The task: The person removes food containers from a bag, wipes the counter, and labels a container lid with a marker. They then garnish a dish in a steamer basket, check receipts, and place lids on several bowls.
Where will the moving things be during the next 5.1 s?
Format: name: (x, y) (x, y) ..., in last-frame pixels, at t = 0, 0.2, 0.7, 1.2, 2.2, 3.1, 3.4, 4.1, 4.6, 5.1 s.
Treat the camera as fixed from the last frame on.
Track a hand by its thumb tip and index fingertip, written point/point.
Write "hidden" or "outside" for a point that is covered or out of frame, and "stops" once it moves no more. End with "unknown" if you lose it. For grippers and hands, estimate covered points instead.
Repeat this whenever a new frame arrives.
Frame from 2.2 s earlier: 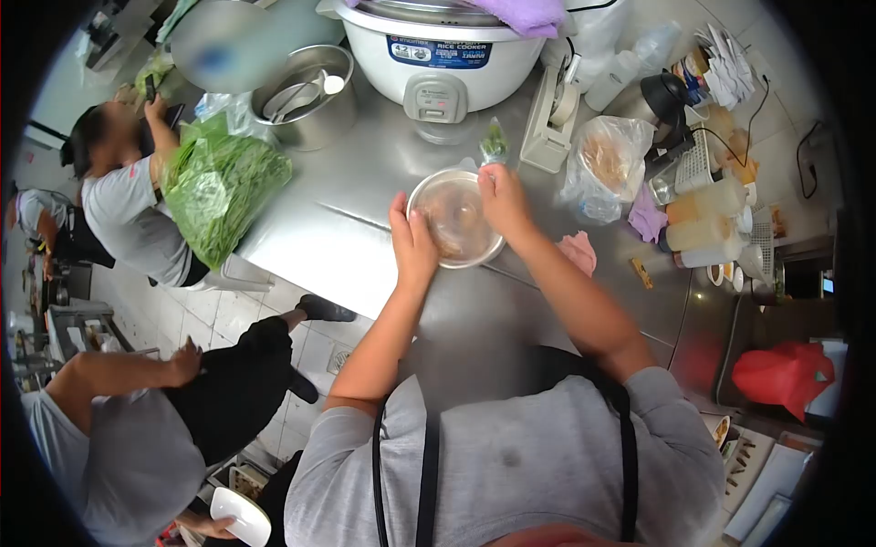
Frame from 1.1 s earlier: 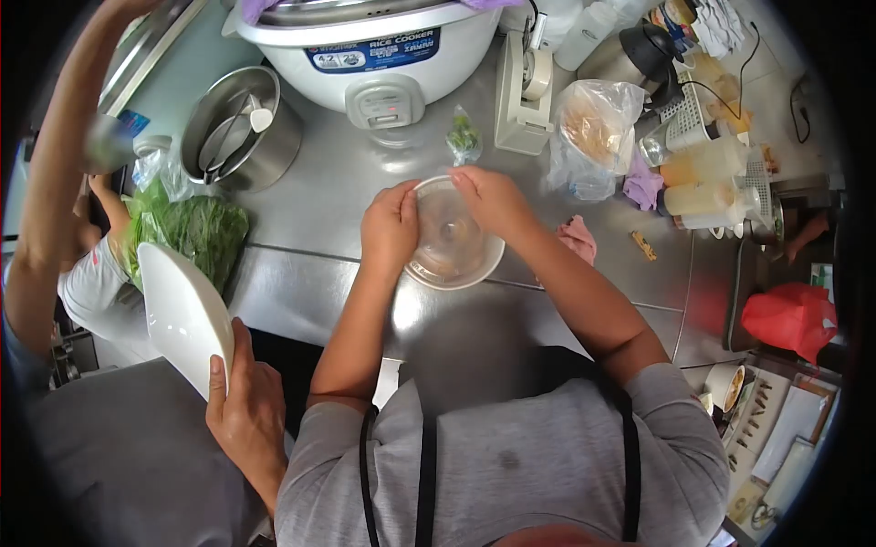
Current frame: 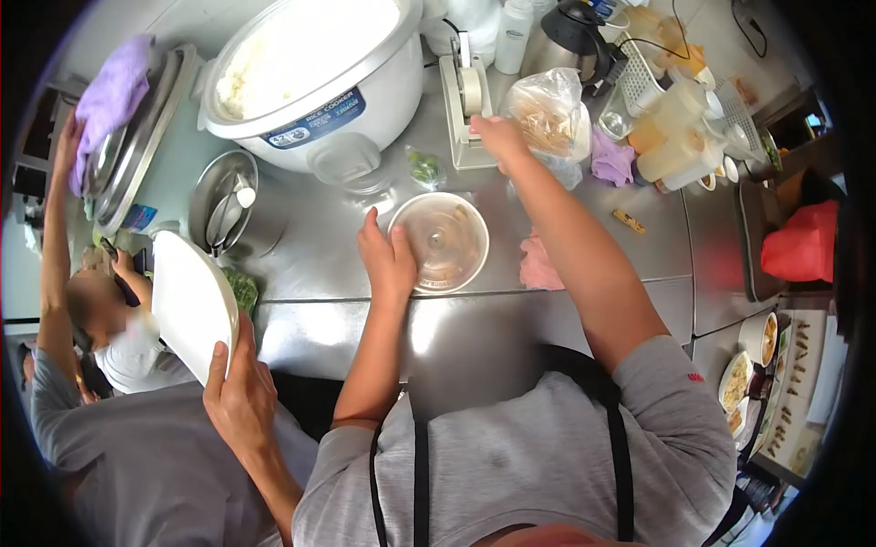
round white takeout container with clear lid: (438, 242) (443, 244) (443, 244) (443, 244) (436, 230) (478, 253) (469, 247) stops
white marker pen: hidden hidden hidden hidden (471, 47) (530, 211) (554, 249) (599, 283) (564, 281) (575, 297)
black marker cap: hidden hidden hidden hidden hidden (509, 258) (529, 301) (560, 336) (532, 332) (541, 347)
left hand: (394, 227)/(374, 209) (431, 171)/(421, 164) (467, 151)/(454, 152) (373, 232)/(372, 242) (398, 246)/(375, 229) (464, 276)/(437, 246) (523, 290)/(524, 277) (562, 323)/(558, 311) (540, 326)/(539, 322) (547, 336)/(545, 332)
right hand: (474, 116)/(477, 134) (497, 183)/(500, 195) (526, 290)/(531, 292) (507, 248)/(516, 256) (469, 68)/(483, 53) (544, 178)/(545, 168) (573, 271)/(573, 259) (599, 319)/(592, 322) (548, 305)/(538, 306) (568, 328)/(553, 329)

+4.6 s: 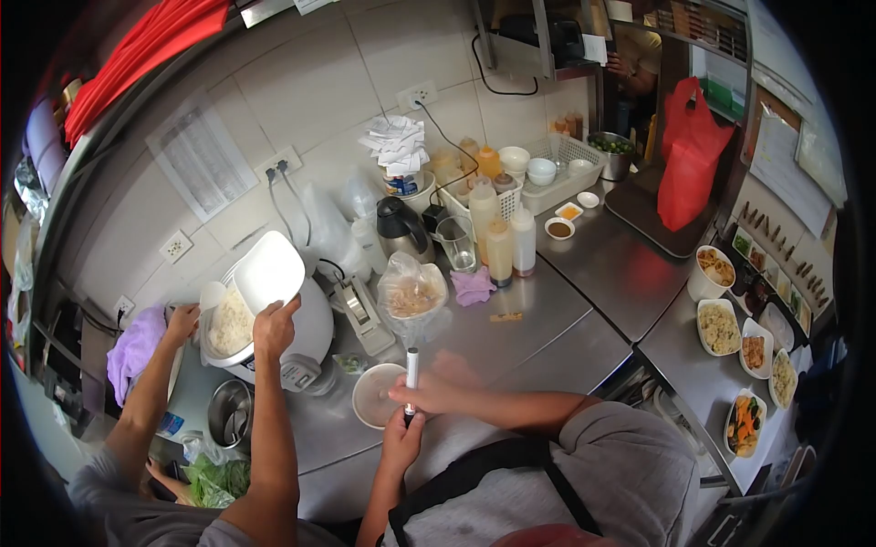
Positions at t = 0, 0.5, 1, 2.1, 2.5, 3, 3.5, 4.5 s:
round white takeout container with clear lid: (382, 395) (382, 395) (382, 395) (382, 395) (382, 395) (385, 395) (396, 398) (432, 417)
white marker pen: (411, 380) (422, 386) (461, 372) (399, 487) (425, 329) (377, 371) (395, 362) (448, 389)
black marker cap: (408, 418) (418, 425) hidden (422, 522) (378, 484) hidden hidden hidden
left hand: (421, 415)/(423, 415) (430, 420)/(431, 419) (482, 412)/(479, 410) (437, 518)/(443, 515) (381, 472)/(393, 483) (370, 408)/(375, 411) (384, 415)/(384, 420) (419, 438)/(417, 438)
right hand: (390, 394)/(398, 401) (403, 399)/(411, 408) (445, 394)/(440, 394) (399, 513)/(411, 505) (410, 316)/(398, 332) (360, 392)/(356, 385) (381, 377)/(378, 374) (440, 403)/(437, 392)

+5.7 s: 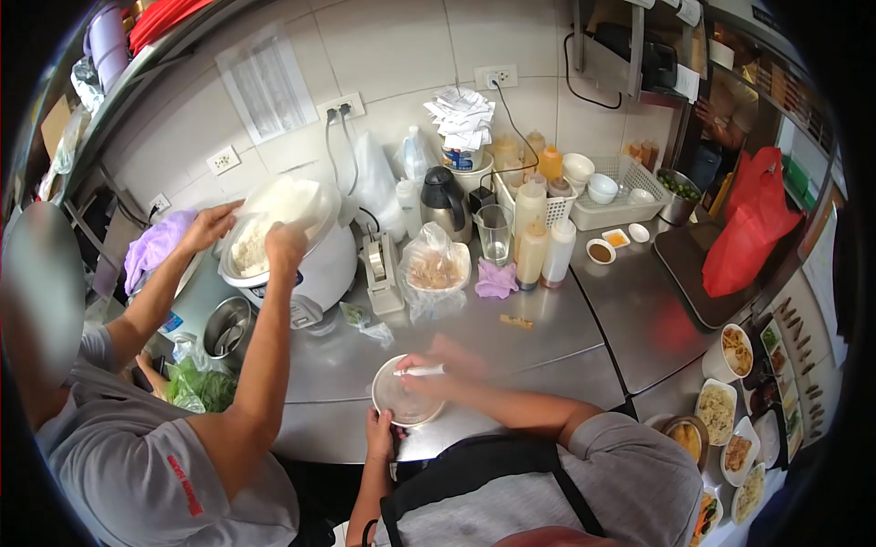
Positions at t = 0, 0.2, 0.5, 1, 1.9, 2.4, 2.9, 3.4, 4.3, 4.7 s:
white marker pen: (422, 371) (420, 372) (420, 371) (711, 434) (426, 376) (429, 377) (430, 379) (432, 380) (427, 396) (425, 398)
right hand: (412, 381)/(410, 367) (411, 381)/(409, 368) (408, 373)/(400, 361) (751, 440)/(770, 384) (406, 387)/(402, 383) (408, 391)/(404, 385) (409, 394)/(404, 387) (412, 393)/(407, 387) (408, 396)/(398, 385) (411, 401)/(400, 389)

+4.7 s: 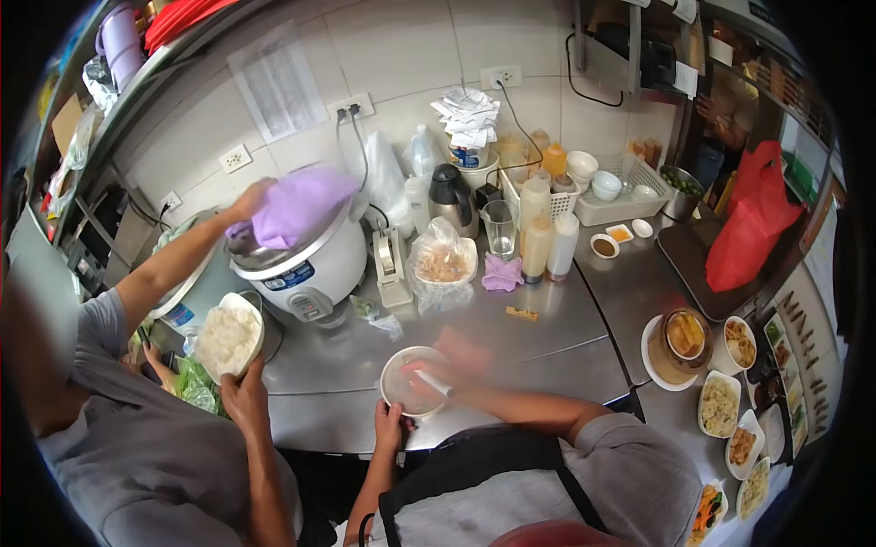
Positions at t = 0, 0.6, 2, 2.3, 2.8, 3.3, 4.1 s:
white marker pen: (433, 383) (433, 383) (438, 381) (435, 351) (432, 365) stops
right hand: (419, 386)/(409, 374) (418, 386)/(409, 373) (423, 382)/(416, 366) (413, 366)/(413, 361) (412, 382)/(421, 378) (413, 384)/(422, 381) (414, 377)/(426, 372)

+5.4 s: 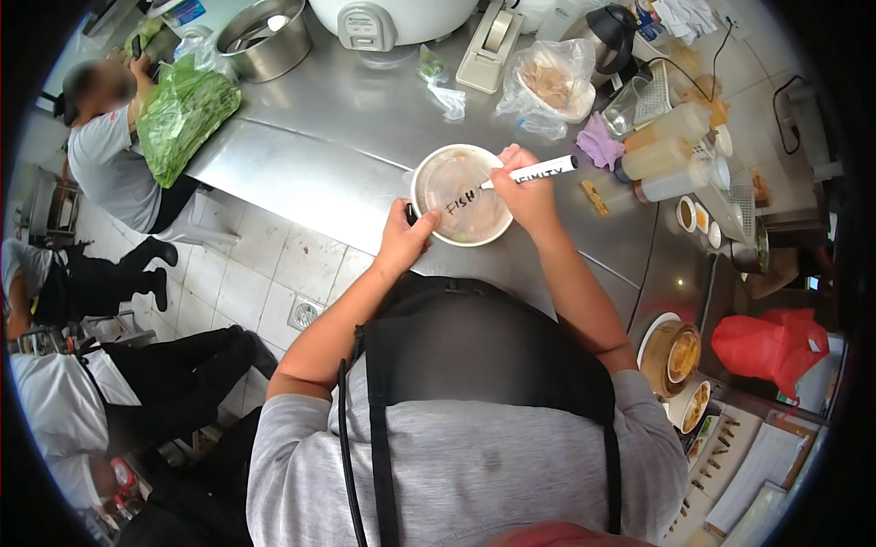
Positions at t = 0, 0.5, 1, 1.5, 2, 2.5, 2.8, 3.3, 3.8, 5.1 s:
round white takeout container with clear lid: hidden (463, 194) (463, 195) (463, 195) (462, 192) (467, 190) (443, 170) (318, 83) (339, 94) (293, 82)
white marker pen: (534, 171) (531, 171) (539, 171) (549, 170) (537, 208) (554, 192) outside outside (514, 3) hidden
black marker cap: hidden (411, 213) (410, 213) (410, 214) (430, 223) (513, 227) outside hidden hidden hidden
right hand: (490, 177)/(503, 177) (494, 172)/(505, 176) (502, 170)/(514, 174) (509, 164)/(521, 172) (491, 199)/(503, 203) (527, 171)/(525, 184) outside outside outside/(525, 1) (528, 202)/(549, 196)

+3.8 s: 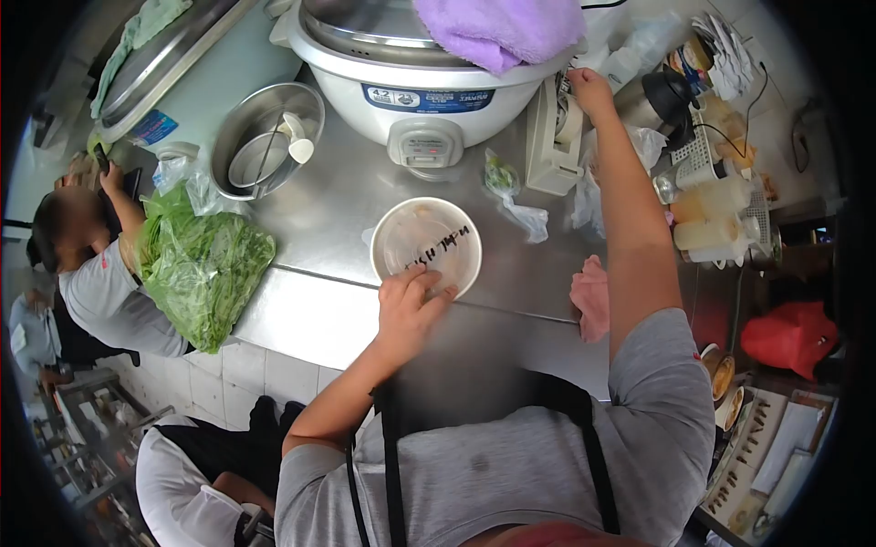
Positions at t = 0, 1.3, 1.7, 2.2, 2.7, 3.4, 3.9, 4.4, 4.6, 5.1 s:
round white takeout container with clear lid: (426, 250) (358, 239) (352, 233) stops
bamboo steamer basket with food on a white plate: (717, 375) (717, 375) (712, 381) (706, 376) (721, 360) hidden hidden (705, 324) (710, 337) (726, 359)
green herb sprig: hidden hidden hidden hidden hidden hidden hidden (714, 489) (747, 468) (778, 368)
left hand: (441, 305)/(452, 290) (444, 256)/(437, 225) (667, 339)/(674, 329) (713, 338)/(704, 339) (725, 328)/(721, 331) unknown
right hand: (567, 72)/(578, 69) (623, 332)/(637, 320) (704, 413)/(699, 413) (699, 398)/(706, 400) (725, 388)/(735, 382) (723, 487)/(722, 487) (716, 484)/(714, 483) (717, 494)/(714, 495) (747, 475)/(746, 473) (772, 379)/(775, 379)

